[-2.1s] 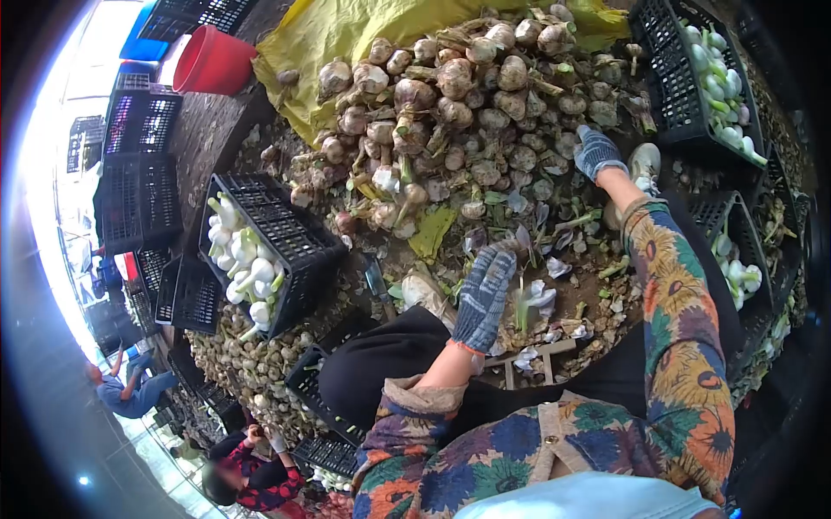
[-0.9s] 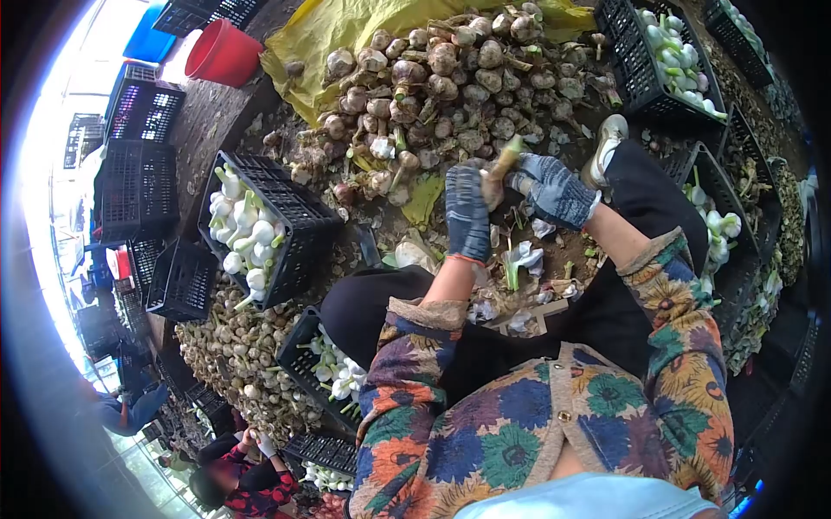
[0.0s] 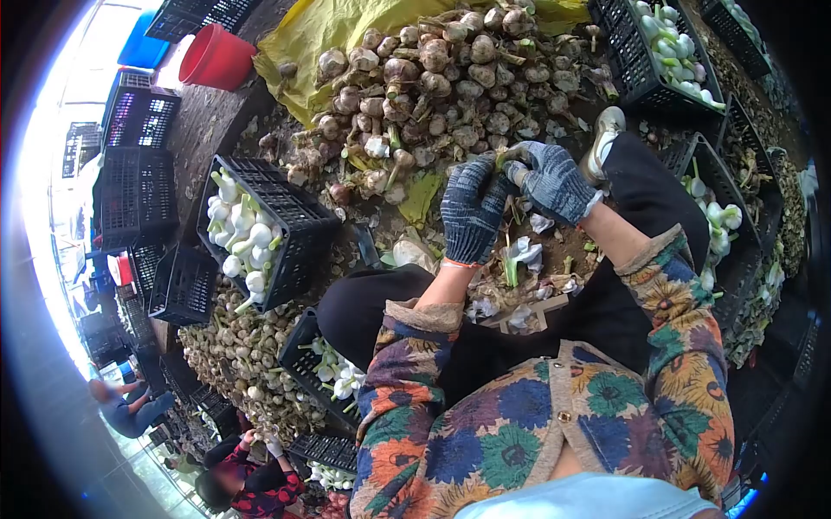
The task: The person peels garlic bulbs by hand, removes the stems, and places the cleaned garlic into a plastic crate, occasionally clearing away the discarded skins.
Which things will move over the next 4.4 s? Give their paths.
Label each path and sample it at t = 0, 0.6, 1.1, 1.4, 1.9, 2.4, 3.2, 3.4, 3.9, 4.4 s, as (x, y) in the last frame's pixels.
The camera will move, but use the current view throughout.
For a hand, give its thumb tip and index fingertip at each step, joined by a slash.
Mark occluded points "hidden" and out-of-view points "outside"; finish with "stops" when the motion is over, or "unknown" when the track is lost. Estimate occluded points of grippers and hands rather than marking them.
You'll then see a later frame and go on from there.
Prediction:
small garlic bulb with stem: (495, 183) (493, 184) (482, 185) (469, 182) (490, 188) (495, 190) (488, 187) (484, 186) (494, 205) (501, 215)
left hand: (503, 181)/(490, 162) (498, 182)/(491, 168) (443, 163)/(434, 151) (446, 161)/(445, 160) (495, 178)/(495, 170) (503, 182)/(500, 169) (489, 170)/(485, 164) (473, 169)/(466, 162) (453, 167)/(478, 169) (500, 198)/(487, 172)
right hand: (510, 166)/(508, 157) (504, 173)/(504, 169) (504, 154)/(495, 151) (512, 170)/(497, 174) (502, 167)/(499, 157) (509, 158)/(502, 162) (513, 150)/(507, 151) (515, 156)/(504, 159) (511, 166)/(508, 156) (507, 165)/(497, 171)

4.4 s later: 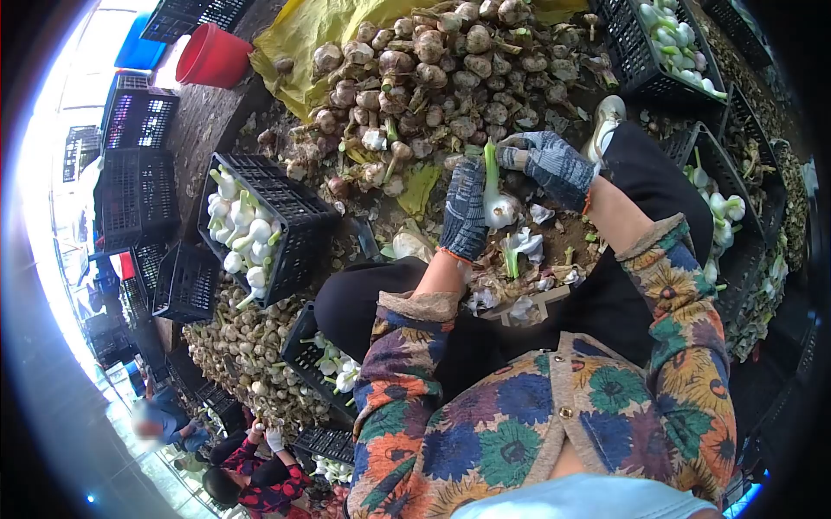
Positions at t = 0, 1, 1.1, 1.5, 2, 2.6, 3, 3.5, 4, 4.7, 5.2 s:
small garlic bulb with stem: (497, 206) (483, 185) (478, 185) (461, 181) (516, 182) hidden hidden hidden hidden hidden hidden
large garlic bulb with thick stem: (479, 40) (479, 40) (479, 40) (479, 40) (479, 40) (479, 40) (479, 40) (485, 145) (484, 166) stops
left hand: (496, 189)/(483, 163) (445, 155)/(469, 155) (440, 156)/(465, 156) (411, 152)/(446, 154) (483, 163)/(489, 158) (468, 159)/(482, 155) (471, 160)/(479, 154) (468, 140)/(466, 130) (482, 157)/(466, 141) (463, 158)/(479, 155) (465, 159)/(472, 154)
right hand: (500, 155)/(491, 161) (508, 148)/(497, 154) (506, 161)/(496, 168) (501, 196)/(504, 182) (524, 159)/(502, 179) (646, 22)/(632, 25) (503, 44)/(514, 41) (526, 108)/(521, 96) (504, 140)/(506, 144) (503, 146)/(505, 149) (499, 153)/(505, 151)

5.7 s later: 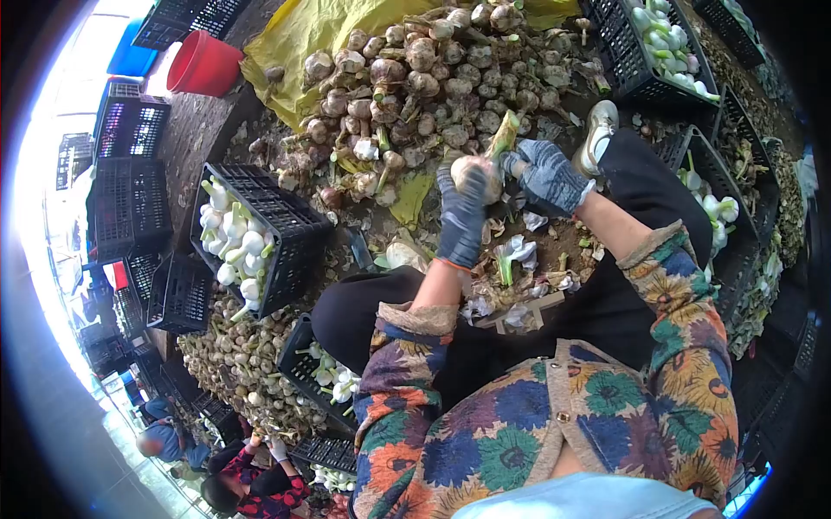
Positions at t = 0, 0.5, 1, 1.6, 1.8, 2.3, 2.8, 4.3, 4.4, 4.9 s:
large garlic bulb with thick stem: (476, 178) (482, 182) (488, 184) (472, 184) (445, 182) (476, 205) (481, 205) (474, 198) (474, 198) (430, 190)
left hand: (475, 170)/(473, 163) (481, 175)/(481, 164) (498, 183)/(489, 171) (454, 163)/(469, 166) (423, 167)/(445, 167) (453, 175)/(471, 164) (456, 174)/(471, 166) (461, 177)/(462, 174) (463, 179)/(461, 173) (393, 179)/(419, 165)
right hand: (506, 165)/(516, 165) (509, 157)/(505, 147) (515, 152)/(510, 156) (520, 146)/(506, 154) (562, 102)/(549, 100) (478, 195)/(499, 189) (496, 192)/(505, 194) (492, 196)/(500, 185) (493, 199)/(501, 189) (512, 161)/(515, 157)

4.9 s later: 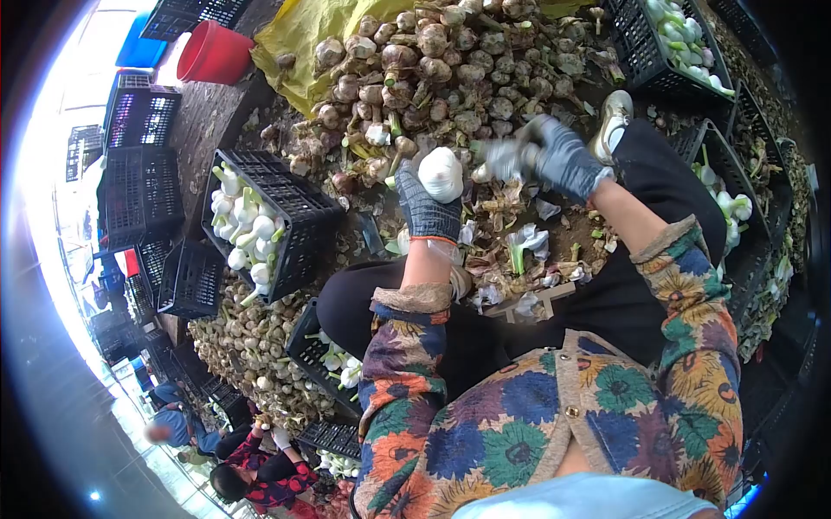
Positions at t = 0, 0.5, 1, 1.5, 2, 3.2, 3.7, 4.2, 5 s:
large garlic bulb with thick stem: (440, 174) (483, 172) (475, 177) (478, 179) (478, 189) (473, 179) (524, 168) hidden hidden
left hand: (401, 162)/(427, 148) (444, 149)/(468, 151) (443, 152)/(462, 154) (446, 155)/(465, 157) (450, 155)/(473, 158) (437, 156)/(460, 162) (491, 157)/(483, 144) (468, 149)/(479, 144) (482, 152)/(494, 152)
right hand: (522, 144)/(525, 140) (487, 184)/(495, 136) (493, 163)/(493, 164) (493, 168)/(494, 173) (506, 187)/(498, 173) (506, 217)/(486, 200) (530, 133)/(512, 148) (691, 26)/(672, 23) (535, 69)/(535, 53)

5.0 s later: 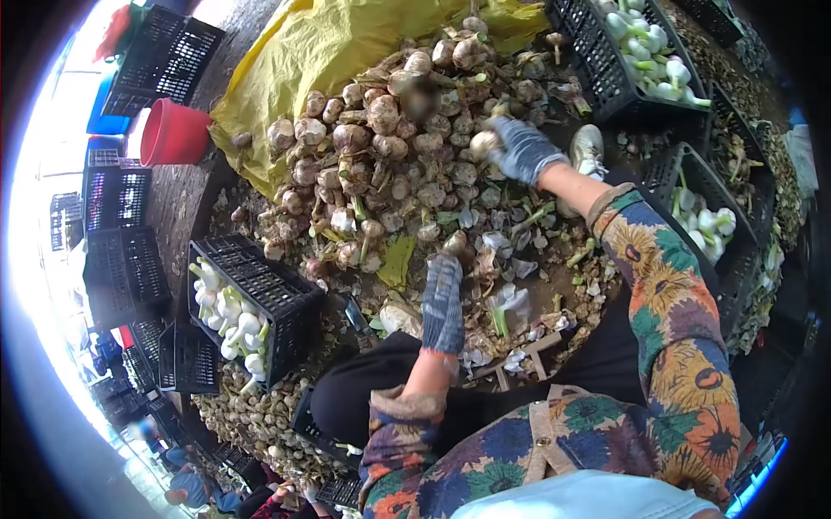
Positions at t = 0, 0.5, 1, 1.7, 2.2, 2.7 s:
pinkish garlic bulb with dry stem: (484, 144) (453, 287) (453, 302) (454, 299) (456, 295) (478, 302)
left hand: (446, 252)/(459, 244) (430, 276)/(436, 256) (434, 297)/(430, 276) (415, 277)/(448, 267) (469, 297)/(446, 267) (462, 304)/(480, 282)
right hand: (494, 146)/(492, 125) (475, 288)/(483, 282) (467, 299)/(476, 283) (469, 298)/(472, 281) (491, 286)/(499, 281) (497, 278)/(487, 270)

